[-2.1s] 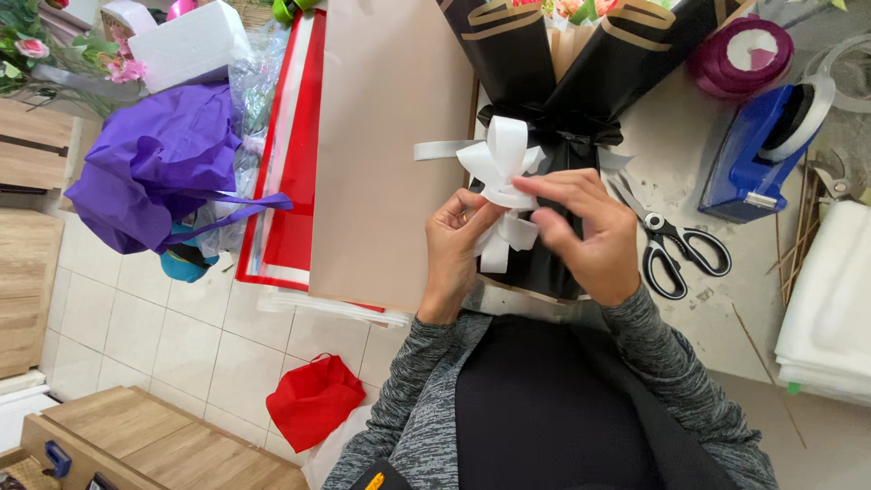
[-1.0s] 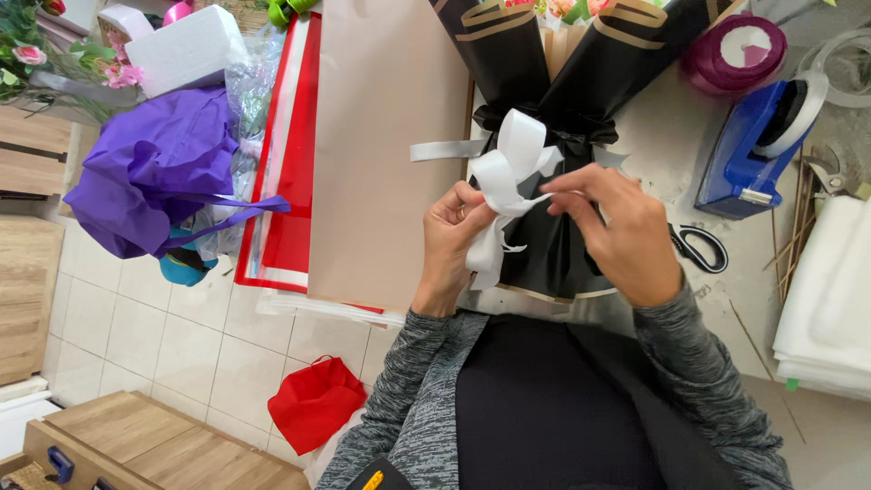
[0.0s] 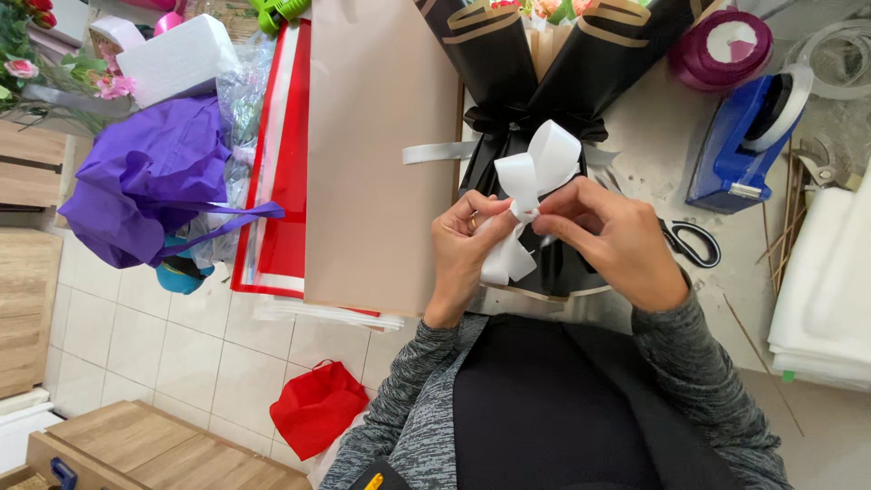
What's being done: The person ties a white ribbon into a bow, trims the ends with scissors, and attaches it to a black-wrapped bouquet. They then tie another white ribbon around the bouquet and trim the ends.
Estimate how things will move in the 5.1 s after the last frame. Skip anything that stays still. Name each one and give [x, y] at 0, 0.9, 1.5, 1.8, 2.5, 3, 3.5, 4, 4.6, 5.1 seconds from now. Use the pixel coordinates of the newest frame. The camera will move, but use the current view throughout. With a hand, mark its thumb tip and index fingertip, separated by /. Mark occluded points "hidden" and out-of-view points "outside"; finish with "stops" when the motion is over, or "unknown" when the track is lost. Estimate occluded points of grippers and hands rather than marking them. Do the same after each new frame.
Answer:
white ribbon bow: [525, 204] [522, 199] [521, 200] [525, 199] [520, 198] [520, 195] [528, 198] [540, 201] [521, 186] [499, 179]
left hand: [517, 219]/[507, 216] [518, 217]/[512, 212] [519, 217]/[511, 211] [522, 218]/[517, 211] [516, 216]/[512, 207] [510, 211]/[509, 204] [524, 218]/[517, 206] [536, 206]/[536, 194] [522, 188]/[518, 190] [505, 182]/[510, 180]
right hand: [538, 225]/[539, 214] [541, 206]/[534, 202] [536, 206]/[535, 204] [541, 209]/[531, 204] [531, 208]/[532, 208] [544, 203]/[530, 201] [546, 208]/[537, 183] [538, 191]/[541, 183] [542, 203]/[540, 192] [539, 210]/[569, 189]

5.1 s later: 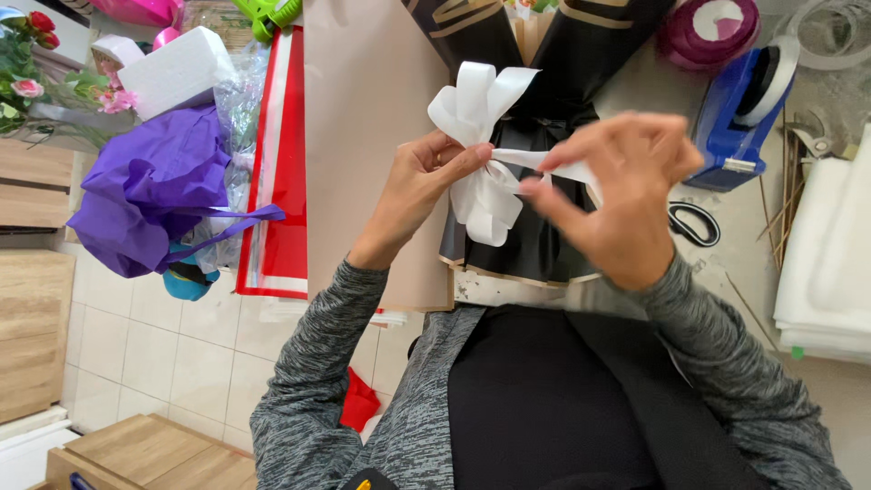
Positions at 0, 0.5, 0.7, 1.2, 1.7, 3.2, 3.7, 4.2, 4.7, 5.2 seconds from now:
white ribbon bow: [485, 155] [499, 158] [504, 152] [507, 127] [501, 132] [497, 164] [503, 159] [496, 181] [488, 209] [495, 198]
left hand: [489, 156]/[496, 157] [504, 161]/[509, 159] [516, 161]/[511, 154] [514, 138]/[510, 135] [512, 140]/[505, 121] [507, 176]/[507, 185] [514, 164]/[510, 163] [518, 203]/[507, 180] [505, 229]/[499, 210] [509, 214]/[512, 195]
right hand: [524, 183]/[554, 160] [506, 182]/[523, 169] [517, 169]/[530, 161] [541, 157]/[524, 150] [546, 165]/[524, 149] [606, 136]/[645, 95] [534, 189]/[547, 176] [556, 192]/[555, 205] [564, 221]/[561, 235] [560, 207]/[558, 222]

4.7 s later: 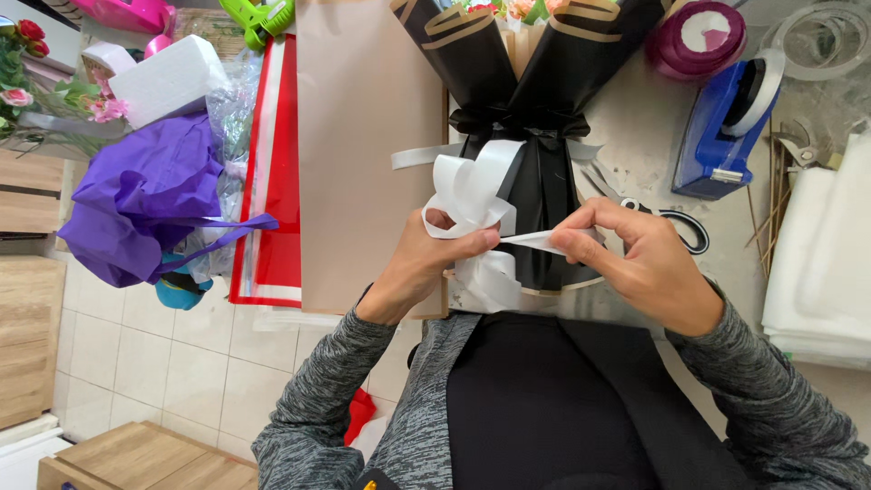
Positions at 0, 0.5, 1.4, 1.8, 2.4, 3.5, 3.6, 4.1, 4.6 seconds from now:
white ribbon bow: [482, 225] [489, 215] [484, 260] [475, 249] [484, 223] [483, 232] [485, 237] [479, 226] [525, 191]
left hand: [499, 244]/[493, 224] [503, 232]/[506, 211] [489, 274]/[460, 226] [479, 265]/[455, 209] [479, 230]/[471, 177] [494, 249]/[468, 175] [495, 255]/[466, 187] [484, 246]/[439, 194] [530, 209]/[515, 172]
right hand: [557, 239]/[554, 252] [553, 225]/[551, 239] [569, 264]/[568, 270] [564, 266]/[530, 249] [503, 232]/[498, 222] [539, 243]/[557, 250] [542, 246]/[560, 254] [547, 258]/[531, 205] [528, 182]/[549, 172]

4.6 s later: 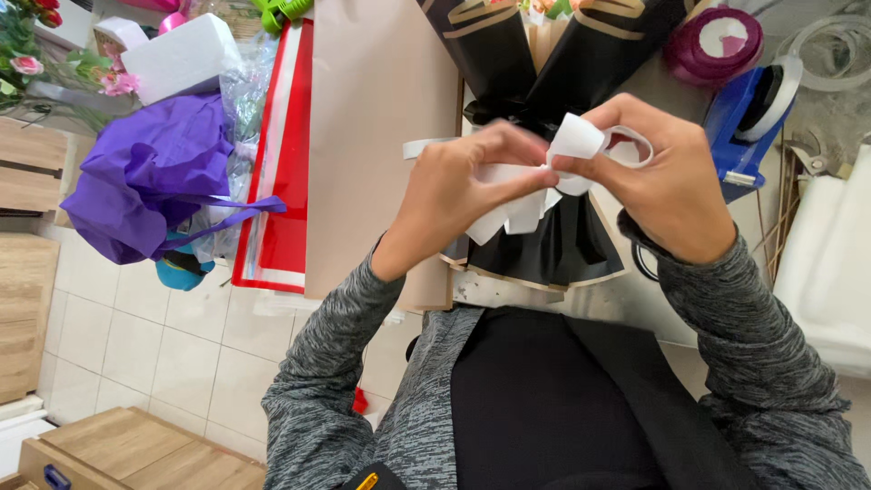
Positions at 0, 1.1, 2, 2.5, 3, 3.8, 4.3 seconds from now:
white ribbon bow: [551, 174] [557, 178] [524, 199] [503, 251] [486, 259] [509, 212] [519, 195]
left hand: [556, 192]/[542, 154] [557, 178]/[541, 191] [523, 219]/[522, 207] [513, 265]/[466, 263] [485, 276]/[465, 271] [507, 224]/[494, 233] [513, 214]/[458, 165]
right hand: [553, 166]/[575, 157] [551, 147]/[580, 152] [604, 240]/[598, 255] [601, 274]/[599, 294] [539, 267]/[534, 242] [606, 188]/[614, 181] [572, 188]/[579, 179]

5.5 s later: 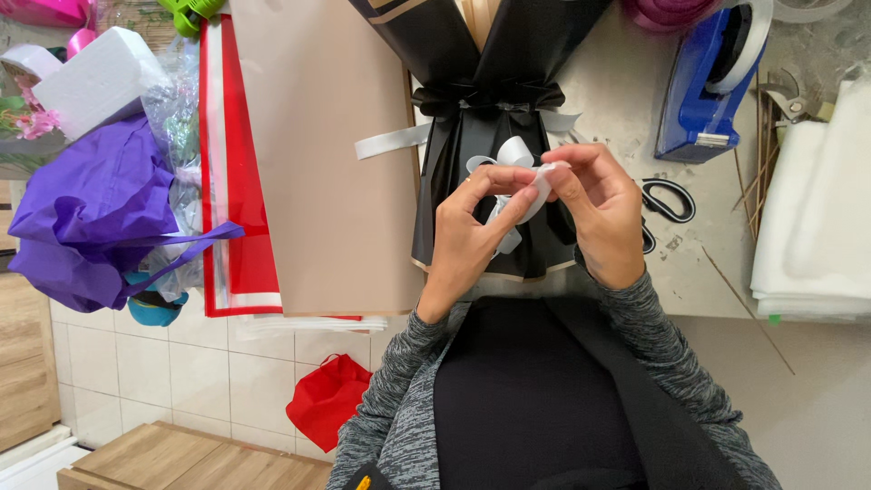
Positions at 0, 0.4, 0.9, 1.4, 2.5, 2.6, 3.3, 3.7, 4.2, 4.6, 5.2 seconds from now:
white ribbon bow: [517, 188] [523, 189] [538, 190] [536, 194] [525, 208] [521, 199] [530, 185] [539, 187] [567, 184] stops
black and white scissors: [652, 197] [652, 197] [652, 197] [652, 197] [652, 197] [652, 197] [652, 197] [647, 202] [625, 215] stops
left hand: [540, 199]/[535, 185] [547, 205]/[538, 184] [550, 211]/[544, 200] [543, 230]/[539, 219] [553, 229]/[543, 219] [560, 230]/[549, 222] [570, 218]/[567, 210] [576, 177]/[572, 176] [600, 163]/[595, 162] [608, 168]/[601, 165] [615, 172]/[609, 164]
right hand: [551, 170]/[550, 157] [551, 179]/[550, 172] [566, 187]/[559, 185] [556, 199]/[555, 198] [586, 217]/[571, 166] [564, 227]/[572, 191] [602, 222]/[627, 190] [645, 248]/[668, 218] [567, 259]/[604, 234] [569, 249]/[593, 235] [574, 247]/[603, 249]

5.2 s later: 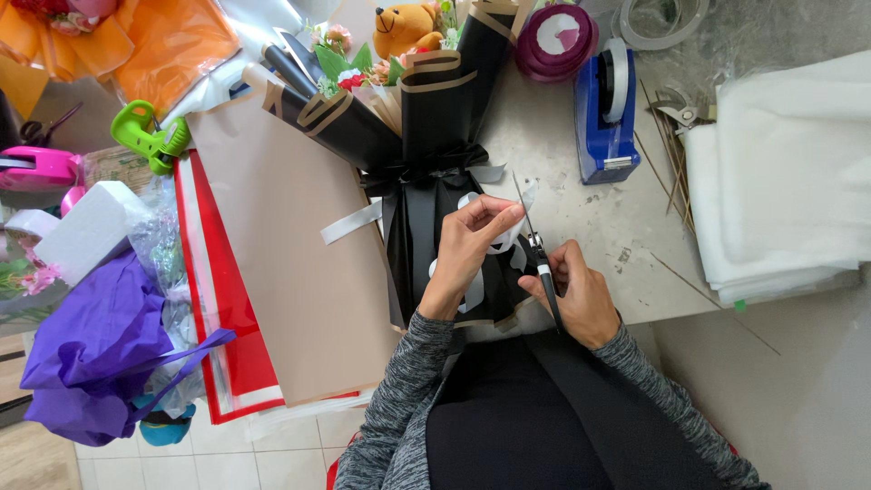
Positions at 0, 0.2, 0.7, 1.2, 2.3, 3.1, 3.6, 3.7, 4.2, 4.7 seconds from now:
white ribbon bow: [493, 240] [489, 241] [485, 235] [481, 250] [468, 261] [465, 283] [459, 282] [460, 284] [467, 273] [460, 270]
black and white scissors: [539, 252] [537, 253] [568, 229] [592, 224] [584, 227] stops
left hand: [524, 216]/[520, 210] [524, 217]/[521, 210] [494, 209]/[497, 202] [490, 368]/[479, 244] [456, 303]/[448, 295] [429, 303]/[433, 303] [436, 295]/[440, 297] [442, 294]/[447, 291] [478, 294]/[481, 285] [471, 283]/[459, 268]
right hand: [521, 284]/[550, 278] [521, 285]/[553, 281] [550, 267]/[584, 253] [606, 255]/[632, 232] [511, 253]/[506, 241] [542, 296]/[548, 251] [524, 265]/[524, 233] [517, 264]/[516, 236] [486, 273]/[480, 237] [483, 266]/[483, 255]

